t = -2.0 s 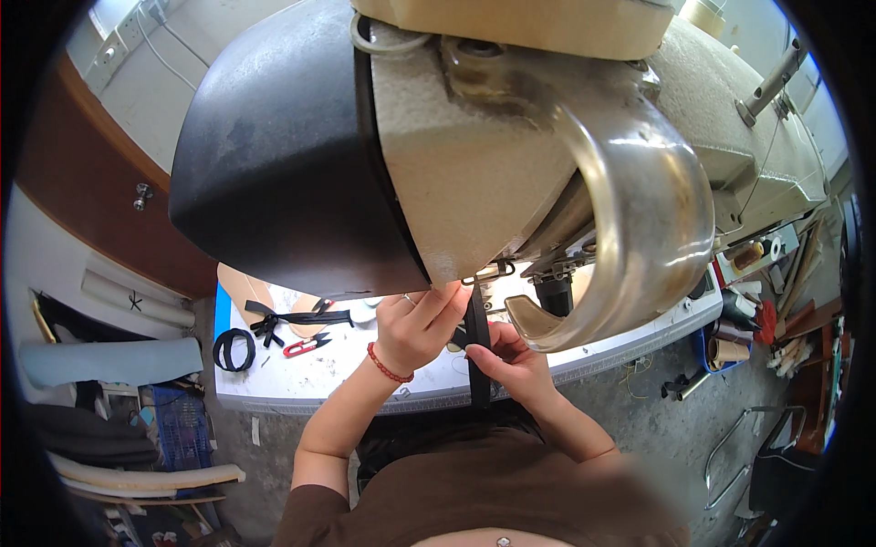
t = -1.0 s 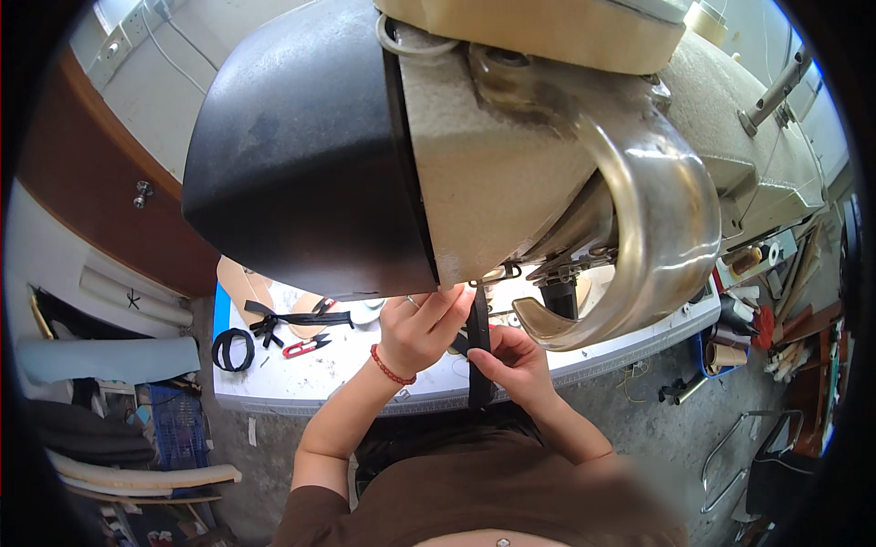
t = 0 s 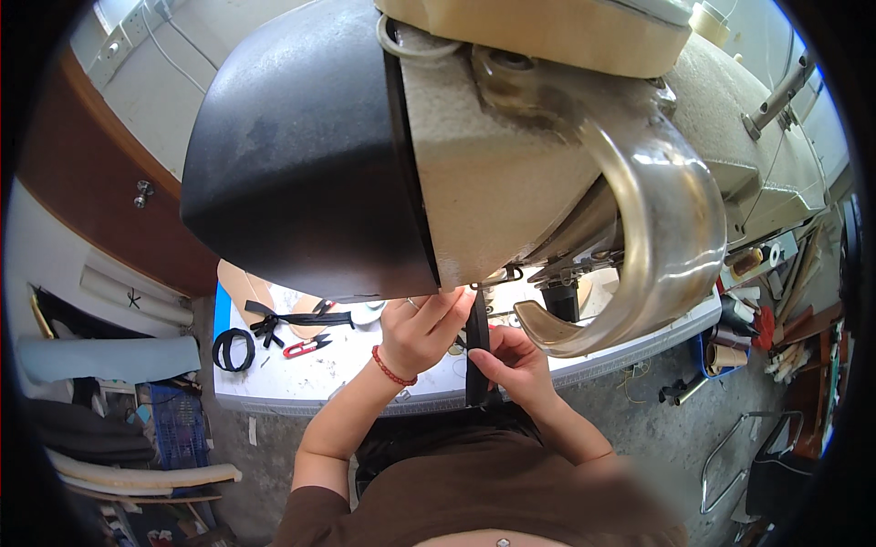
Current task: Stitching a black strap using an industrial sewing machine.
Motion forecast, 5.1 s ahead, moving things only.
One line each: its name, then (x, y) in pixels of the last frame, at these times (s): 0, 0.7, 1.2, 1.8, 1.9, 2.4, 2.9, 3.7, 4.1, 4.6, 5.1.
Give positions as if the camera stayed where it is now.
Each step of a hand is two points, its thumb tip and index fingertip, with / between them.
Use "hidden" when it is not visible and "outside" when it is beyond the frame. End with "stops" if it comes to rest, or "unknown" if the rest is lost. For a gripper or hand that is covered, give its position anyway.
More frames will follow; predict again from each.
black strap with metal buckle: (478, 331) (477, 327) (476, 322) (476, 312) (476, 312) (475, 306) (476, 301) (446, 272) stops
red thread snips: (307, 346) (307, 346) (307, 346) (307, 346) (307, 346) (307, 346) (307, 346) (307, 346) (307, 346) (307, 346) (415, 383)
left hand: (462, 306)/(464, 297) (462, 304)/(464, 295) (461, 304)/(463, 293) (462, 303)/(462, 297) (462, 302)/(461, 298) (461, 299)/(460, 296) (459, 300)/(461, 296) (462, 326)/(466, 325) (406, 380)/(401, 373) (355, 350)/(346, 340) (412, 388)/(410, 378)
right hand: (472, 354)/(487, 367) (473, 350)/(490, 365) (474, 347)/(487, 361) (472, 334)/(482, 341) (473, 333)/(482, 341) (472, 324)/(479, 333) (476, 316)/(481, 328) (474, 386)/(469, 379) (503, 336)/(509, 329) (509, 331)/(510, 315) (446, 394)/(446, 368)

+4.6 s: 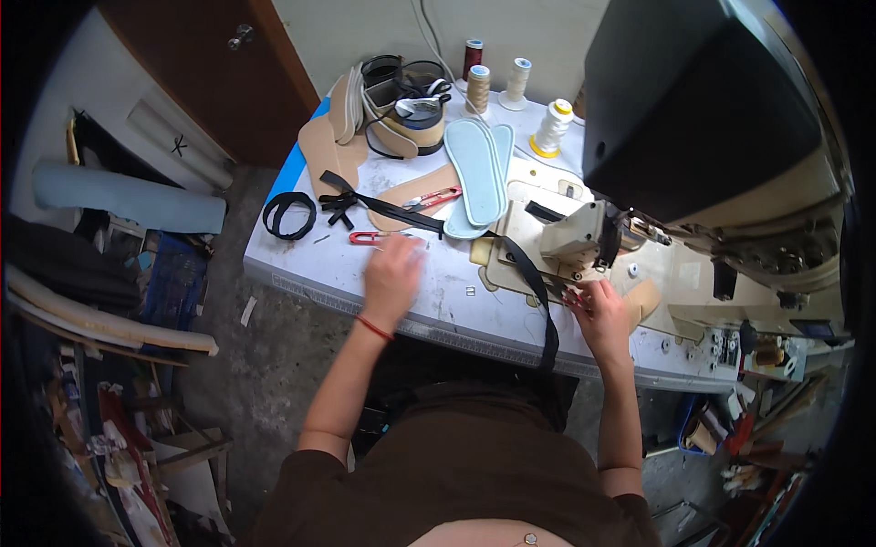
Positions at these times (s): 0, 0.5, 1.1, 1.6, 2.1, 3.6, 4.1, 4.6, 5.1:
black strap with metal buckle: (545, 212) (545, 212) (545, 212) (545, 212) (563, 245) hidden hidden hidden hidden
red thread snips: (375, 238) (498, 316) (614, 277) (603, 266) (609, 274) hidden (613, 254) hidden hidden
left hand: (423, 262)/(418, 249) (485, 321)/(487, 310) (566, 274)/(568, 265) (576, 277)/(580, 273) (567, 285)/(570, 272) (576, 253)/(590, 246) (561, 254)/(580, 244) (558, 252)/(574, 247) (562, 253)/(571, 251)
right hand: (573, 306)/(581, 292) (517, 339)/(528, 313) (600, 292)/(618, 269) (592, 277)/(612, 263) (601, 289)/(623, 269) (577, 303)/(582, 285) (622, 278)/(626, 271) (601, 285)/(610, 272) (609, 288)/(611, 276)

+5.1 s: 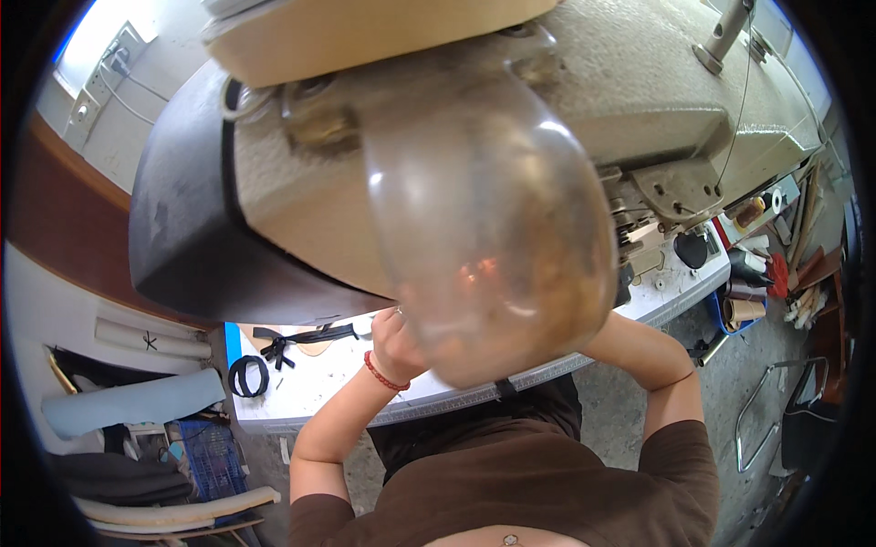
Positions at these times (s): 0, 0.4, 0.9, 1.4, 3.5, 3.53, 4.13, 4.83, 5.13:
left hand: (437, 304)/(441, 300) (442, 303)/(444, 296) (447, 302)/(444, 300) (440, 297)/(440, 294) (432, 285)/(432, 277) (431, 288)/(431, 280) (428, 278)/(427, 281) (422, 277)/(425, 278) (429, 276)/(427, 278)
right hand: (500, 305)/(492, 296) (494, 308)/(477, 281) (488, 313)/(461, 286) (489, 320)/(465, 283) (597, 274)/(594, 287) (608, 274)/(605, 286) (475, 298)/(460, 281) (485, 292)/(477, 273) (496, 290)/(491, 272)

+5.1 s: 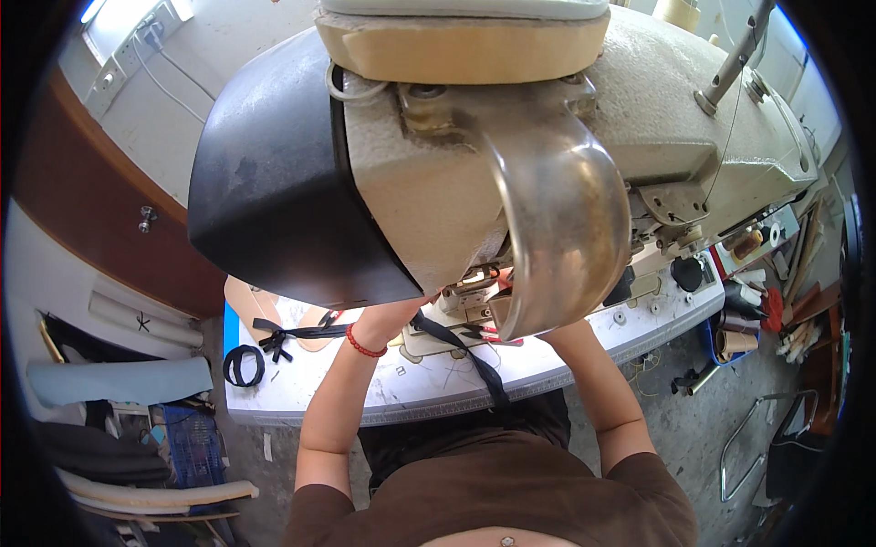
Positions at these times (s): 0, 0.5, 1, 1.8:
red thread snips: hidden (685, 291) (712, 280) (681, 295)
right hand: (504, 301)/(501, 283) (689, 274)/(696, 259) (704, 257)/(707, 255) (679, 270)/(684, 266)

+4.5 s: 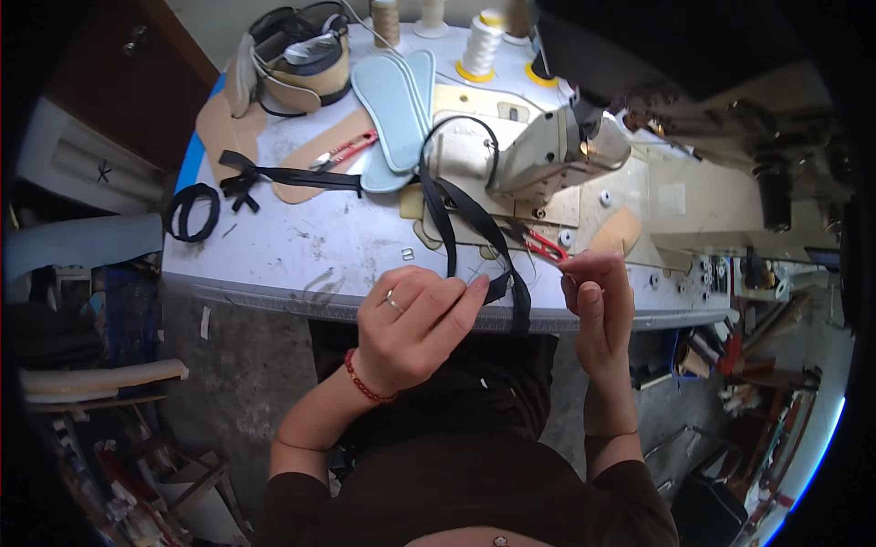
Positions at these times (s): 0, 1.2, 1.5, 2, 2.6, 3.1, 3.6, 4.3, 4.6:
black strap with metal buckle: (438, 219) (440, 240) (429, 238) (428, 234) (539, 289) (382, 270) (361, 302) (339, 330) (344, 334)
red thread snips: (575, 278) (559, 294) (557, 301) (553, 304) (689, 305) (714, 308) (665, 296) (549, 389) (554, 388)
left hand: (465, 298)/(474, 288) (467, 330)/(479, 320) (456, 330)/(473, 321) (468, 334)/(478, 329) (493, 294)/(485, 296) (217, 254)/(216, 256) (210, 292)/(209, 295) (193, 239)/(186, 248) (188, 243)/(181, 253)
right hand: (561, 288)/(569, 272) (519, 291)/(508, 296) (517, 300)/(506, 277) (512, 304)/(502, 288) (662, 281)/(664, 282) (693, 310)/(693, 299) (655, 306)/(648, 293) (533, 403)/(541, 407) (537, 402)/(543, 408)

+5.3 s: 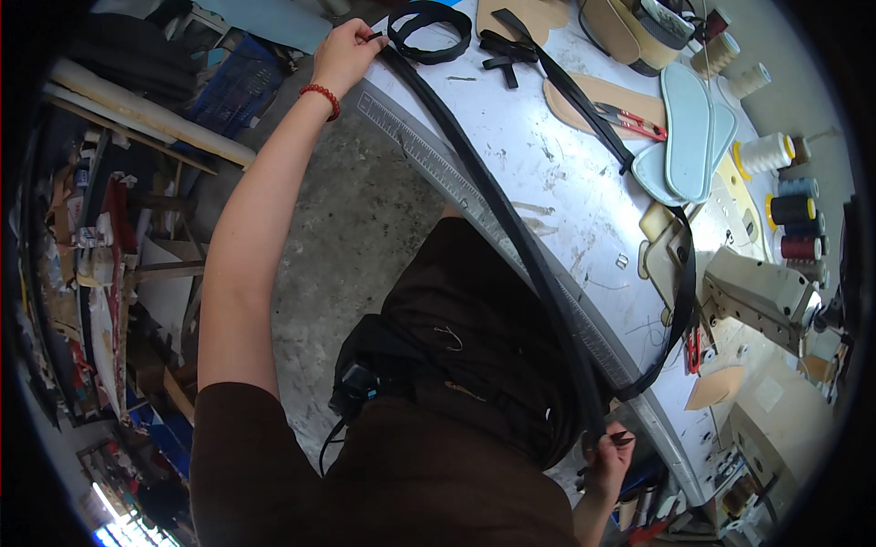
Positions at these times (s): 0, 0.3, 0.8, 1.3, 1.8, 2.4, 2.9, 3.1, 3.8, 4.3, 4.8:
black strap with metal buckle: (517, 235) (520, 192) (508, 170) (525, 189) (514, 173) (599, 288) (603, 345) (600, 346) (594, 349) (602, 342) (639, 260)
red thread snips: (619, 439) (658, 421) (666, 419) (682, 410) (577, 258) (631, 328) (662, 367) (659, 367) (650, 369) (685, 361) (805, 212)
left hand: (385, 42)/(369, 42) (390, 44)/(379, 38) (385, 36)/(378, 22) (383, 35)/(377, 27) (444, 169)/(447, 167) (509, 382)/(544, 370) (503, 378)/(543, 357) (501, 377)/(541, 356) (523, 368)/(537, 380) (497, 362)/(484, 362) (453, 357)/(467, 363)
right hand: (603, 436)/(600, 443) (644, 418)/(641, 431) (649, 415)/(652, 433) (661, 409)/(668, 412) (572, 271)/(579, 252) (581, 305)/(572, 296) (635, 332)/(638, 327) (634, 332)/(636, 326) (612, 333)/(617, 332) (652, 326)/(659, 325) (771, 181)/(771, 180)

